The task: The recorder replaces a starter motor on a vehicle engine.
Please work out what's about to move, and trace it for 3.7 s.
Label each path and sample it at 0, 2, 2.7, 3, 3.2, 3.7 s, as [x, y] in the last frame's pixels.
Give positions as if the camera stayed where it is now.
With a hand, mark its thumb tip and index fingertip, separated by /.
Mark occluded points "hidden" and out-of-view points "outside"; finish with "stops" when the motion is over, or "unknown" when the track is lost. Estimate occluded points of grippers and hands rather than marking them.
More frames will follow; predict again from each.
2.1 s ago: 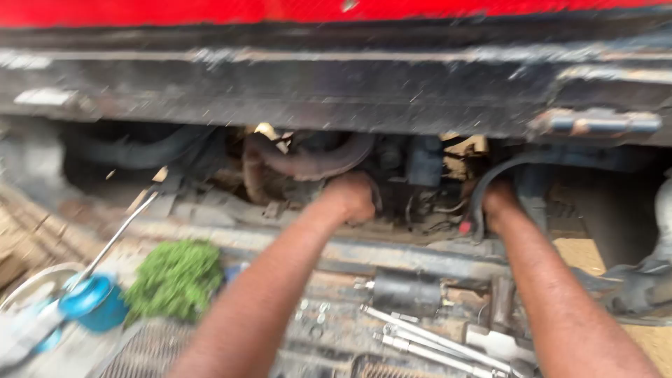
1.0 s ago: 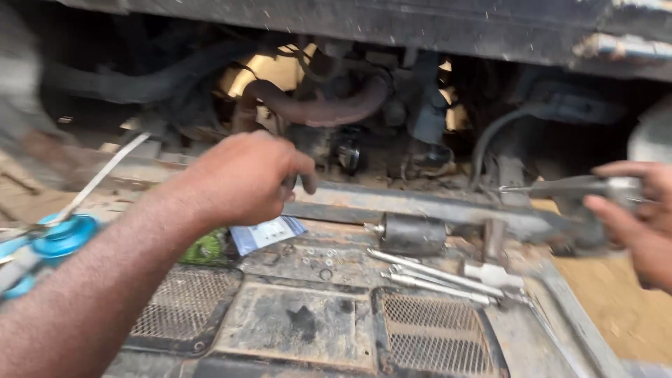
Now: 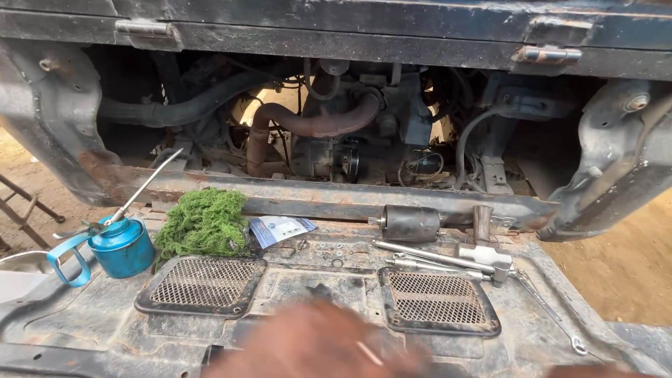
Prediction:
left hand: [379, 358]/[365, 354] outside outside outside outside outside

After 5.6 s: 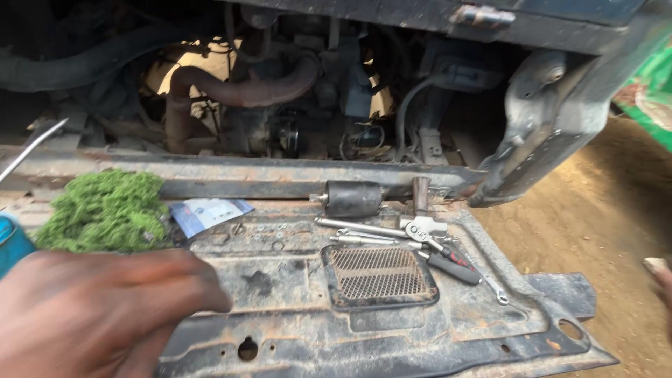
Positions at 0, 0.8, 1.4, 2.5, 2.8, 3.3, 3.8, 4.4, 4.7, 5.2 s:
steel sliding T-handle wrench: [365, 228] [370, 222] [417, 217] [540, 276] [557, 257] [474, 215] [400, 218] [407, 157] [394, 152] [389, 152]
steel extension bar with socket: [373, 240] [373, 240] [378, 236] [388, 236] [391, 205] [388, 251] [376, 234] [336, 142] [335, 138] [338, 133]
left hand: [186, 321]/[213, 314] [241, 210]/[244, 224] [344, 245]/[339, 246] [346, 235]/[351, 228] [346, 216]/[357, 211] [386, 278]/[379, 276] [402, 253]/[392, 246] [373, 152]/[366, 142] [357, 153]/[362, 148] [357, 141]/[357, 140]

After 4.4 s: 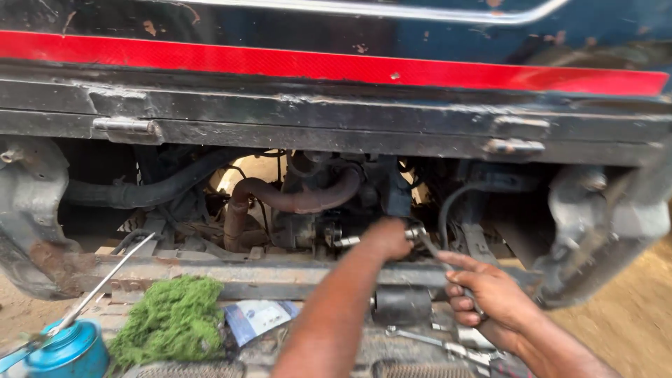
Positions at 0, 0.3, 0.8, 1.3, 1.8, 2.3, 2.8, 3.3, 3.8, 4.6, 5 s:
steel sliding T-handle wrench: [446, 268] [433, 259] [428, 259] [431, 249] [424, 232] [423, 226] [417, 250] [439, 263] [388, 290] [368, 292] [370, 290]
steel extension bar with socket: [373, 237] [371, 232] [373, 228] [372, 224] [371, 228] [365, 230] [370, 226] [382, 245] [322, 258] [299, 280] [304, 277]
left hand: [410, 247]/[402, 236] [394, 245]/[398, 239] [393, 232]/[392, 231] [390, 234]/[388, 228] [391, 236]/[390, 230] [391, 236]/[389, 235] [391, 229]/[391, 227] [417, 242]/[420, 231] [357, 252]/[354, 243] [342, 267]/[331, 261] [346, 264]/[333, 258]
right hand: [449, 276]/[437, 258] [436, 267]/[431, 255] [426, 265]/[424, 253] [432, 265]/[428, 256] [411, 215]/[414, 228] [411, 203]/[416, 229] [407, 284]/[420, 279] [448, 306]/[452, 303] [423, 342]/[413, 335] [385, 289]/[374, 284] [385, 291]/[388, 289]

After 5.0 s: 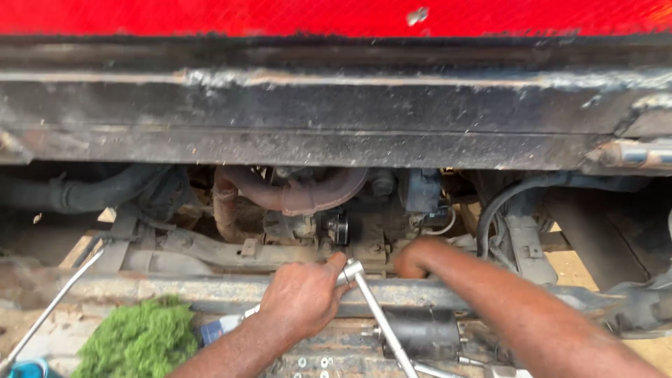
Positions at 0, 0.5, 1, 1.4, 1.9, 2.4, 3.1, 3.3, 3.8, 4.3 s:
steel sliding T-handle wrench: [382, 323] [383, 326] [385, 327] [384, 324] [385, 325] [384, 317] [489, 296] [478, 272] [467, 288] [465, 273]
steel extension bar with socket: [297, 293] [297, 296] [298, 291] [295, 294] [295, 293] [308, 286] [387, 241] [399, 228] [385, 236] [390, 236]
left hand: [351, 285]/[335, 273] [355, 292]/[336, 276] [356, 290]/[338, 273] [353, 292]/[335, 274] [353, 292]/[335, 275] [361, 282]/[348, 267] [442, 254]/[425, 252] [445, 234]/[444, 227] [429, 236]/[422, 234] [402, 246]/[419, 220]
right hand: [404, 287]/[409, 281] [397, 273]/[389, 269] [407, 276]/[414, 262] [393, 281]/[411, 256] [388, 272]/[406, 258] [398, 277]/[411, 262] [482, 285]/[464, 282] [487, 300]/[472, 283] [451, 291]/[459, 285] [468, 301]/[469, 297]

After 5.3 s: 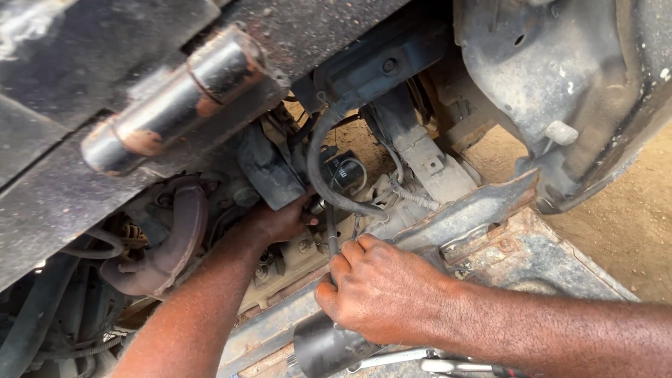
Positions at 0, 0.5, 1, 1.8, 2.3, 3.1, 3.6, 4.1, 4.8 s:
steel sliding T-handle wrench: [334, 244] [337, 254] [332, 257] [270, 244] [228, 235] [225, 196] [238, 169] [257, 152] outside
steel extension bar with socket: [312, 208] hidden hidden hidden [277, 232] [275, 234] [291, 218] [299, 230] [259, 229]
left hand: [319, 223]/[322, 185] [324, 222]/[326, 188] [326, 224]/[335, 194] [288, 222]/[293, 205] [276, 227]/[282, 217] [288, 224]/[284, 212] [310, 213]/[308, 203] [308, 211]/[305, 198] [283, 236]/[283, 216]
right hand: [352, 301]/[342, 284] [341, 333]/[354, 304] [330, 332]/[337, 307] [241, 217]/[245, 205] [235, 211]/[253, 188] [213, 161]/[216, 136] [220, 135]/[219, 110] [232, 110]/[222, 79] outside

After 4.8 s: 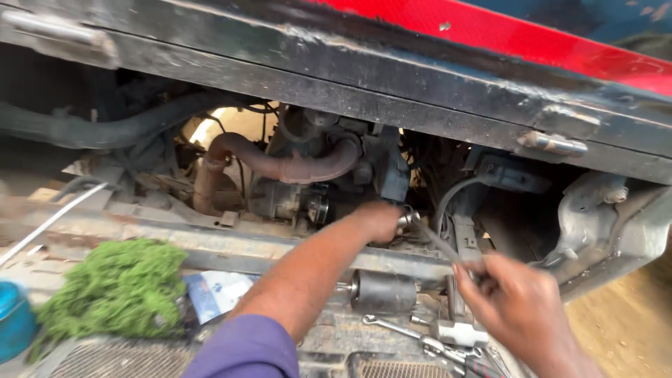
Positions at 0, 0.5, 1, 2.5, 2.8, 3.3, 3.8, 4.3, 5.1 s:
black cylindrical starter motor: [382, 293] [382, 293] [382, 293] [379, 297] [372, 304] [355, 340] [350, 327] [352, 303] [360, 312]
steel sliding T-handle wrench: [445, 249] outside hidden outside stops
steel extension bar with socket: [386, 219] [495, 277] [211, 278] [196, 339] [177, 337] stops
left hand: [398, 234]/[398, 225] [530, 296]/[605, 292] [214, 310]/[233, 264] [277, 341]/[289, 296] outside/[348, 278] outside/[340, 315] outside/[344, 301] [350, 372]/[335, 278] [305, 272]/[370, 320]
right hand: [455, 272]/[471, 270] outside/[555, 317] unknown

